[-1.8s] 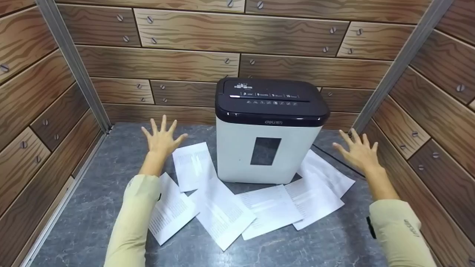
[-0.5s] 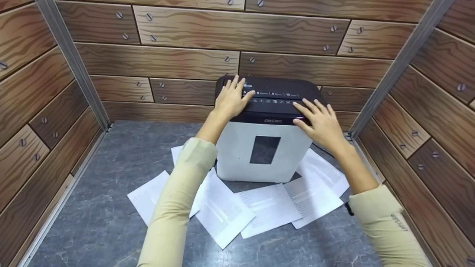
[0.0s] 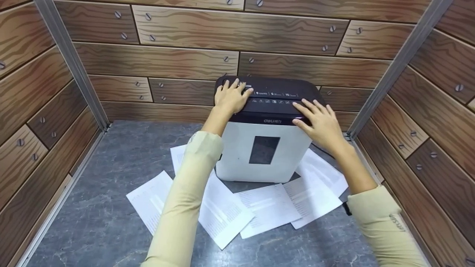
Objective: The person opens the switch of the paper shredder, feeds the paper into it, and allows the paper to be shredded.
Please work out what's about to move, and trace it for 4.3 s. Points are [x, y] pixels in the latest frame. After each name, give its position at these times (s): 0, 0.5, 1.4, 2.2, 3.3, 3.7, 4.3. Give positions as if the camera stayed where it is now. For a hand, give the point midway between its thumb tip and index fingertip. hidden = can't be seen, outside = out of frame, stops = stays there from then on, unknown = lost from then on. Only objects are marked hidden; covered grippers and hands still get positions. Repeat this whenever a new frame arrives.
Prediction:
left hand: [255, 91] [256, 93] [256, 92] [257, 93] [261, 116] [261, 116] [244, 148]
right hand: [298, 118] [301, 118] [302, 118] [302, 118] [302, 120] [304, 121] [291, 151]

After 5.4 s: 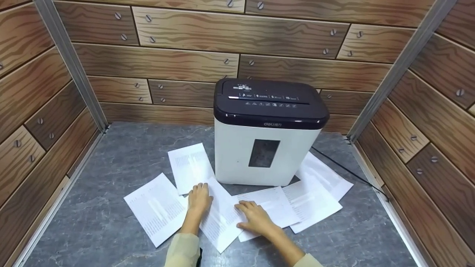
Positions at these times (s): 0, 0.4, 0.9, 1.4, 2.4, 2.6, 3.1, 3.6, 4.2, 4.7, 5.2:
white printed paper sheet: [219, 214] [218, 214] [226, 204] [235, 190] [251, 182] [253, 181] [254, 179] [258, 174] [263, 166] [269, 150] [278, 131]
left hand: [217, 192] [215, 186] [210, 180] [212, 178] [225, 178] [226, 178] [228, 175] [230, 171] [233, 162] [234, 146] [238, 127]
right hand: [243, 216] [244, 214] [254, 201] [271, 192] [289, 180] [292, 179] [295, 177] [299, 172] [308, 164] [316, 151] [329, 133]

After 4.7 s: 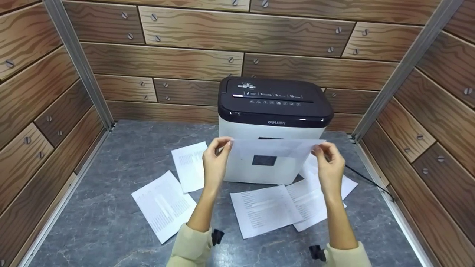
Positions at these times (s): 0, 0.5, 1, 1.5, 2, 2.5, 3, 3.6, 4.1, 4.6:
white printed paper sheet: [273, 148] [282, 129] [288, 105] [282, 102] [282, 98] [277, 97] [276, 93] [276, 93] hidden hidden
left hand: [238, 144] [242, 124] [245, 103] [245, 100] [246, 99] [245, 103] [242, 105] unknown
right hand: [320, 149] [333, 131] [341, 106] [331, 104] [329, 104] [322, 106] [323, 112] stops

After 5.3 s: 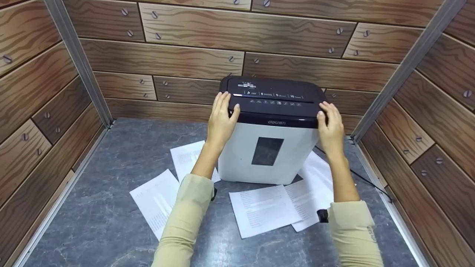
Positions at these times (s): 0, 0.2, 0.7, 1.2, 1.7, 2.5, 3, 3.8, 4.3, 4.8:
white printed paper sheet: [265, 210] [265, 210] [265, 210] [265, 210] [265, 210] [265, 210] [265, 210] [262, 206] [263, 192] [265, 182]

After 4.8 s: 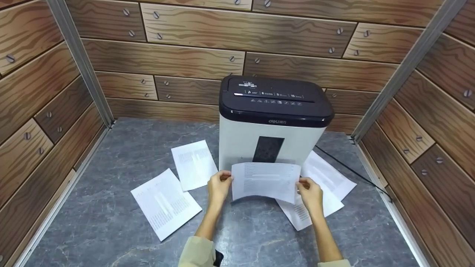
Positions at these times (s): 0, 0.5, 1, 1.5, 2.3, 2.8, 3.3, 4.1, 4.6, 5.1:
white printed paper sheet: [266, 181] [269, 172] [273, 163] [282, 145] [287, 115] [289, 110] [284, 101] [284, 90] [283, 90] [279, 93]
left hand: [239, 177] [241, 168] [241, 158] [244, 142] [247, 112] [248, 110] [248, 102] [247, 89] [247, 91] [245, 97]
right hand: [302, 183] [308, 176] [315, 166] [328, 151] [339, 119] [332, 115] [328, 107] [329, 99] [327, 99] [321, 104]

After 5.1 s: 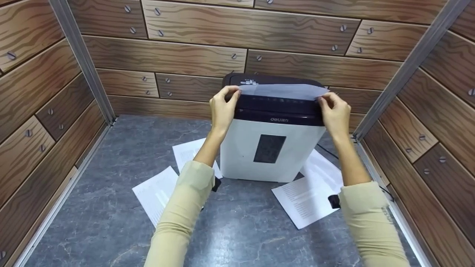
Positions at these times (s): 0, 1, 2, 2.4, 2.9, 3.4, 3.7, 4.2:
left hand: [247, 95] [253, 108] [253, 112] stops
right hand: [324, 103] [321, 111] [316, 116] [315, 116] unknown

